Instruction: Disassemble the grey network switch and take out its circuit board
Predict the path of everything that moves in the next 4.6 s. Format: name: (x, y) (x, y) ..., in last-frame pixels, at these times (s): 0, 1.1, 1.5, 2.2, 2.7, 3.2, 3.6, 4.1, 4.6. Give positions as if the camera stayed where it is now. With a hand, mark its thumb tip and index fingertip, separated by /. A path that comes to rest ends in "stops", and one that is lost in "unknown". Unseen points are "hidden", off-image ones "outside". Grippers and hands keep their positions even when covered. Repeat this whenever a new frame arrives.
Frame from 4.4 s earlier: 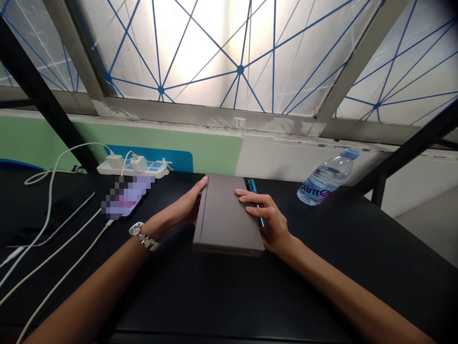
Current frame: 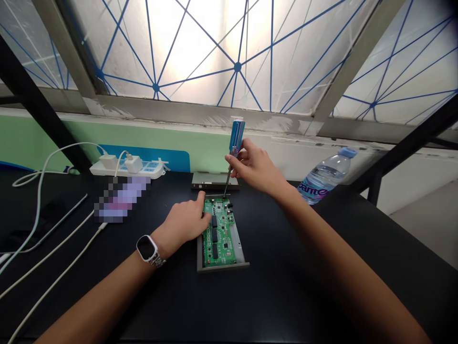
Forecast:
blue-handled screwdriver: (233, 158) (239, 161) (242, 161) (237, 162) (239, 163) (237, 163) (235, 163) stops
left hand: (206, 211)/(202, 195) (230, 186)/(234, 186) (229, 186)/(232, 189) (229, 188)/(231, 191) (228, 188)/(234, 182) (229, 188)/(233, 185) (231, 188)/(232, 186) (233, 187)/(229, 189) (236, 186)/(234, 192)
right hand: (226, 158)/(236, 157) (232, 156)/(241, 163) (225, 157)/(242, 165) (225, 158)/(239, 165) (225, 160)/(233, 164) (223, 175)/(229, 173) (225, 176)/(230, 178) (226, 176)/(226, 178) (222, 177)/(220, 178)

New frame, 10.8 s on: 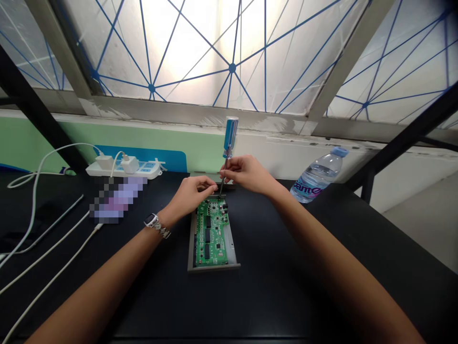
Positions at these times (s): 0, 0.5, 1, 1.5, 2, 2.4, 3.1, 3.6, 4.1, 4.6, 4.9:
blue-handled screwdriver: (227, 158) (258, 175) (263, 191) (264, 192) (264, 193) (259, 196) (252, 198) (258, 197) stops
left hand: (218, 188)/(217, 191) (215, 207)/(215, 203) (217, 209)/(217, 208) (217, 207)/(217, 210) (217, 205)/(219, 207) (218, 204)/(220, 205) (218, 201)/(220, 202) (179, 194)/(179, 196) (164, 204)/(163, 206) (186, 194)/(184, 189) (200, 213)/(199, 196)
right hand: (220, 174)/(222, 178) (246, 178)/(246, 179) (254, 189)/(257, 191) (253, 191)/(257, 193) (255, 191)/(259, 191) (252, 192)/(252, 196) (250, 193)/(250, 201) (252, 192)/(255, 202) (250, 193)/(252, 205) (250, 193)/(255, 206) (253, 191)/(257, 204)

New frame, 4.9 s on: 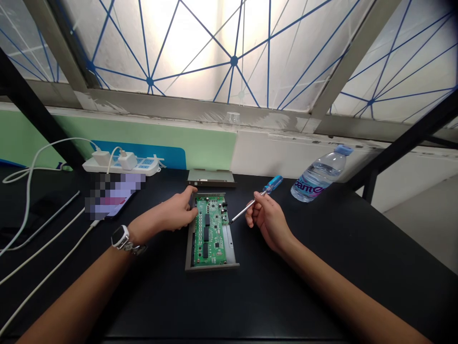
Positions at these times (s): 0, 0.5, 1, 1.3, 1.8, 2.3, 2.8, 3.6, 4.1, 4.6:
blue-handled screwdriver: (258, 198) (255, 191) (215, 151) (221, 156) (220, 156) (219, 158) stops
grey switch base with circuit board: (210, 231) (226, 235) stops
left hand: (198, 211)/(198, 194) (216, 215)/(210, 195) (216, 215)/(211, 196) (215, 215)/(213, 197) (215, 215)/(213, 197) (214, 216)/(214, 196) (215, 216)/(214, 195) (215, 190)/(221, 192) (215, 205)/(216, 190) (210, 207)/(217, 194)
right hand: (253, 190)/(257, 203) (247, 189)/(251, 194) (208, 168)/(210, 167) (211, 172)/(214, 171) (211, 172)/(213, 171) (211, 174)/(213, 171) (212, 175)/(209, 171) (207, 160)/(221, 164) (206, 156)/(220, 163) (206, 159)/(213, 161)

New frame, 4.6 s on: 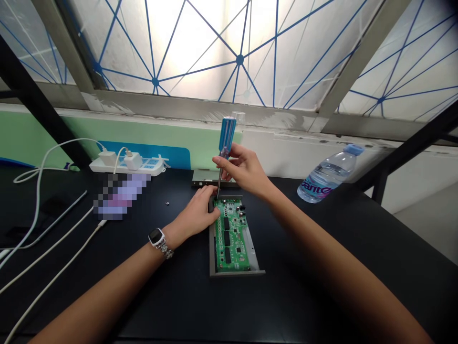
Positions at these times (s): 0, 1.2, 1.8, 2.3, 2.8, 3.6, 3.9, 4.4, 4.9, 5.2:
left hand: (216, 207)/(222, 194) (222, 186)/(227, 185) (224, 186)/(225, 186) (225, 185)/(220, 189) (227, 187)/(227, 187) (225, 187)/(224, 189) (228, 188)/(227, 190) (223, 190)/(227, 186) (222, 189)/(224, 188) (224, 190)/(221, 184)
right hand: (213, 158)/(220, 161) (218, 175)/(219, 178) (216, 174)/(217, 179) (216, 174)/(214, 175) (216, 173)/(221, 174) (215, 175)/(213, 174) (215, 171)/(221, 174) (217, 172)/(216, 177) (212, 173)/(214, 167) (212, 174)/(220, 178)

